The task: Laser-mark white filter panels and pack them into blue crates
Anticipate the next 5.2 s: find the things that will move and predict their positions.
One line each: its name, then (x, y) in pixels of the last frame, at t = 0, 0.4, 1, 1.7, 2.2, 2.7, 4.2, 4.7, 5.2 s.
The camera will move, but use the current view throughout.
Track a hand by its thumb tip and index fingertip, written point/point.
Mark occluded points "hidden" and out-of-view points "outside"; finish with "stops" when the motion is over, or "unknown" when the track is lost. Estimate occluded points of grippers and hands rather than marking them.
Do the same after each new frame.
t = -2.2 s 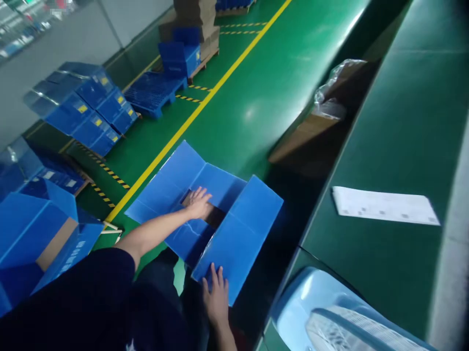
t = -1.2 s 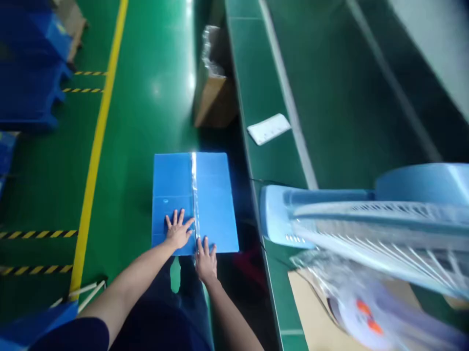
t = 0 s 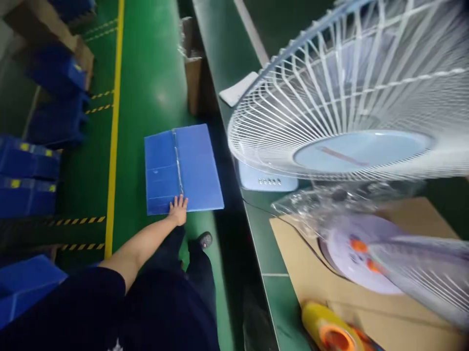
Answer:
blue plastic crate with flaps: (182, 170) (182, 170) (182, 170) (182, 170) (182, 170) (182, 170) (182, 170) (188, 168) (191, 167)
orange and blue tape dispenser: (333, 330) (233, 250) (149, 184) (187, 157) (182, 152) (180, 149) (181, 143) (183, 178) (186, 181)
left hand: (183, 216)/(186, 198) (189, 214)/(188, 204) (147, 186)/(150, 183) (190, 165)/(180, 162) (190, 164)/(178, 157) (185, 154)/(180, 148) (186, 145)/(180, 140) (188, 181)/(184, 174) (192, 185)/(186, 177)

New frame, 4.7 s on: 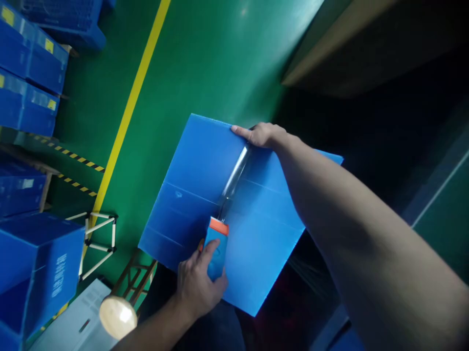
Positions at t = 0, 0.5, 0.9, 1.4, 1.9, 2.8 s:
blue plastic crate with flaps: (229, 205) (234, 199) (238, 195) stops
orange and blue tape dispenser: (215, 246) (215, 240) (212, 242) (182, 311) (178, 315) (178, 292)
left hand: (221, 266)/(219, 236) (221, 261)/(218, 233) (221, 262)/(216, 234) (185, 337)/(185, 299) (182, 339)/(181, 305) (190, 300)/(190, 286)

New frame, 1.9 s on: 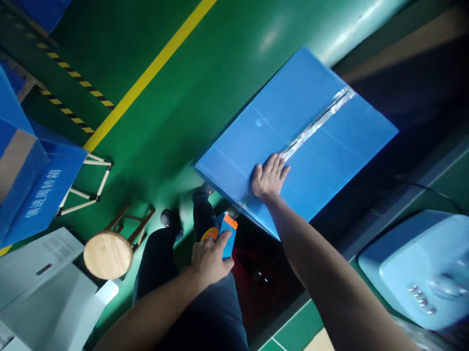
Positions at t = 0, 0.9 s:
orange and blue tape dispenser: (223, 237) (215, 222)
left hand: (227, 255)/(227, 229) (239, 224)/(235, 216)
right hand: (258, 166)/(274, 156) (237, 195)/(252, 178)

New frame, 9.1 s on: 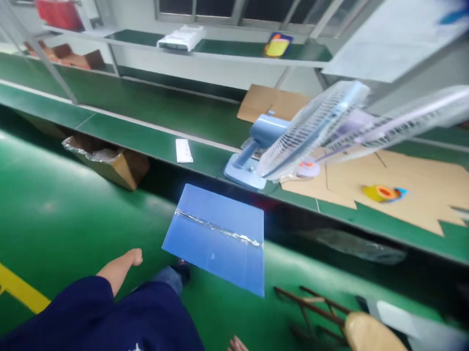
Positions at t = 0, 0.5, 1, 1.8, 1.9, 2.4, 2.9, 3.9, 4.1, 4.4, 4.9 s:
strip of white labels: (184, 150) (184, 150) (184, 150) (184, 150) (186, 147) (188, 136) (179, 120) (158, 100) (159, 97) stops

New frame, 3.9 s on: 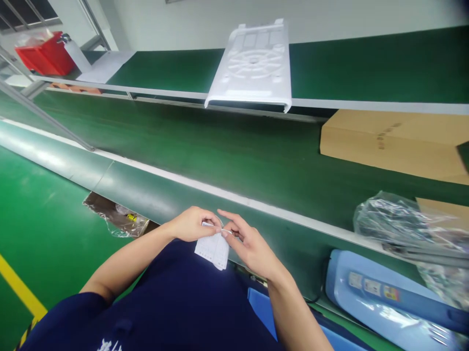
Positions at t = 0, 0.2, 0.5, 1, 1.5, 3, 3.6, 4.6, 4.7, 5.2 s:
strip of white labels: (213, 248) (216, 246) (220, 245) (215, 241) (215, 239) (217, 234) (221, 235) (248, 228) (241, 227) (236, 226)
single white QR label: hidden hidden hidden hidden hidden hidden (214, 214) (196, 212) (197, 217) (219, 277)
left hand: (219, 230)/(222, 232) (223, 229)/(226, 231) (228, 229)/(230, 230) (224, 229)/(222, 216) (220, 224)/(211, 217) (219, 226)/(216, 213) (217, 224)/(211, 205) (198, 220)/(189, 211) (200, 226)/(191, 217) (216, 294)/(212, 266)
right hand: (223, 230)/(217, 213) (227, 229)/(223, 212) (233, 228)/(230, 214) (227, 228)/(226, 211) (223, 228)/(227, 215) (219, 227)/(222, 209) (222, 226)/(227, 209) (267, 242)/(281, 225) (259, 250)/(269, 237) (240, 284)/(234, 264)

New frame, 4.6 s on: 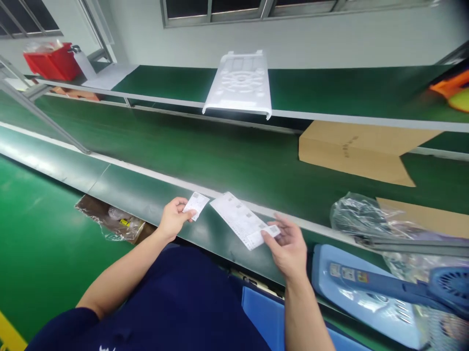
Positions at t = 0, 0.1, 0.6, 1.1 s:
strip of white labels: (242, 220) (235, 222) (230, 223) (230, 223)
single white QR label: (196, 205) (196, 210) (217, 265) outside
left hand: (197, 211)/(189, 205) (200, 217)/(190, 210) (216, 279)/(211, 256) outside
right hand: (259, 230)/(270, 215) (252, 242)/(260, 231) (237, 268)/(230, 253) outside/(186, 346)

